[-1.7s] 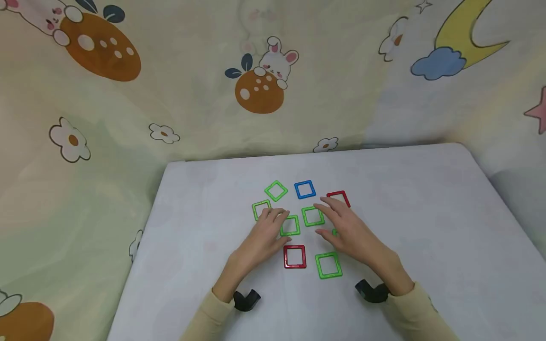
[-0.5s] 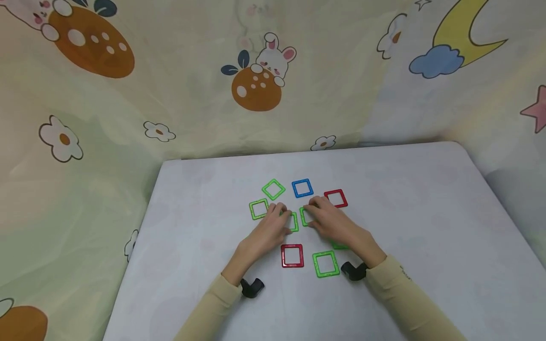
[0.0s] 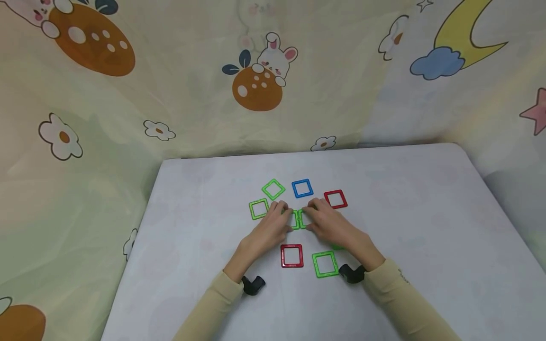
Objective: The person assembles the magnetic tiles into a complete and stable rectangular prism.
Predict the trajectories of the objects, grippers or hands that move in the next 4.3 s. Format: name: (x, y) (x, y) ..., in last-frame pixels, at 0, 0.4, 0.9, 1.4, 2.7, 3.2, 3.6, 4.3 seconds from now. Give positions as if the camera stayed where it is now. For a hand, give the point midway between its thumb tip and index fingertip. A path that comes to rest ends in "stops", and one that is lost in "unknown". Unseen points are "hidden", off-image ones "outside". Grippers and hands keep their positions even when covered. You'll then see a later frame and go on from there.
green magnetic tile with red back: (259, 208) (259, 208) (260, 209) (260, 208) (266, 212) (273, 217) (277, 218) (280, 217)
left hand: (294, 221) (295, 221) (274, 210) (268, 211) (273, 212) (281, 216) stops

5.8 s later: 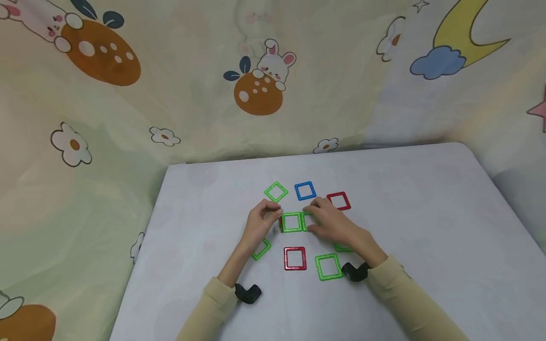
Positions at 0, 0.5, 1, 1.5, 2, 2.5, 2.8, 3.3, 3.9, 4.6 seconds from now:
red square magnetic tile: (339, 201) (339, 201) (339, 201) (338, 201) (339, 202) (340, 204) (341, 206) (338, 211) (328, 219) (320, 226)
right hand: (307, 220) (326, 205) (334, 204) (332, 207) (332, 207) (336, 208) (338, 209) (334, 214) (324, 223) (316, 230)

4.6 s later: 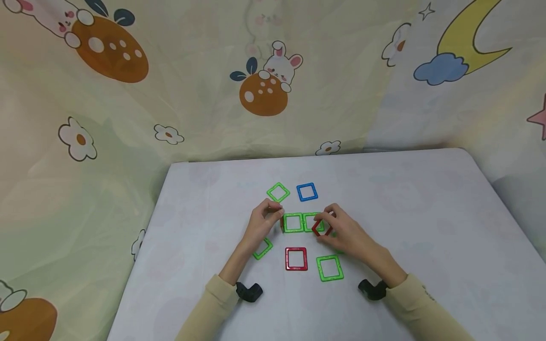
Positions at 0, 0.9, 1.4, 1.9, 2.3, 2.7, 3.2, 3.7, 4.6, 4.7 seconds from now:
red square magnetic tile: (322, 227) (319, 230) (320, 230) (313, 232) (307, 234) (299, 232) (293, 229) stops
right hand: (318, 231) (316, 233) (315, 234) (315, 228) (310, 229) (305, 229) (300, 228) (300, 229) (307, 245) (305, 250)

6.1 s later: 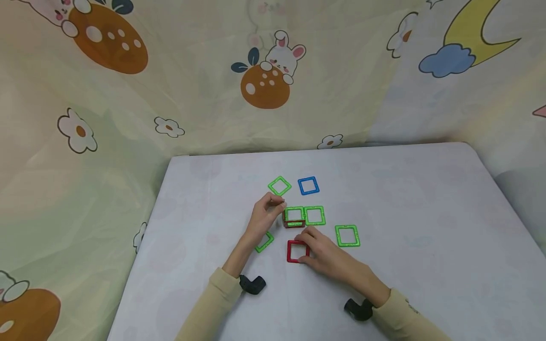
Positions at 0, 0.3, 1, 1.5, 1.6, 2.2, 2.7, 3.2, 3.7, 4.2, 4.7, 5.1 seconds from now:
red square magnetic tile: (298, 252) (299, 253) (305, 248) (314, 237) (316, 236) (316, 226) stops
right hand: (298, 253) (299, 249) (306, 246) (316, 238) (317, 236) (318, 226) (319, 224) (320, 222) (331, 228) (316, 264) (320, 272) (329, 270)

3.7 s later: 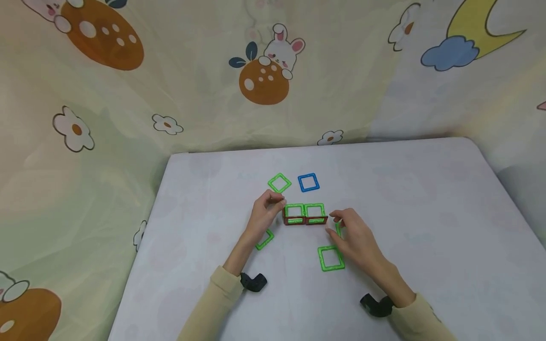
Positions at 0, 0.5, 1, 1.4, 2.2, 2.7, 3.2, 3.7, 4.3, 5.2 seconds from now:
green square magnetic tile: (331, 258) (331, 258) (332, 259) (334, 260) (335, 252) (337, 238) (337, 226) (333, 214) (328, 212) (327, 210)
right hand: (331, 225) (317, 261) (320, 270) (330, 268) (332, 257) (336, 241) (337, 228) (335, 218) (331, 214) (327, 212)

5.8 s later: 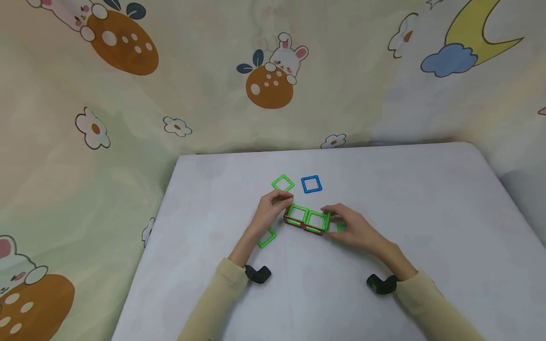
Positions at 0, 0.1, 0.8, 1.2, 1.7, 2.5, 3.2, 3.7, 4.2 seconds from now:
green square magnetic tile: (317, 222) (316, 225) (301, 239) (295, 239) stops
red square magnetic tile: (294, 223) (293, 223) (284, 226) (283, 220) stops
red square magnetic tile: (314, 229) (311, 232) (290, 242) (284, 237) stops
green square magnetic tile: (327, 223) (325, 228) (306, 248) (296, 248) stops
right hand: (326, 225) (325, 229) (314, 251) (304, 255) (308, 251) (341, 232) (342, 233) (341, 233) (337, 236)

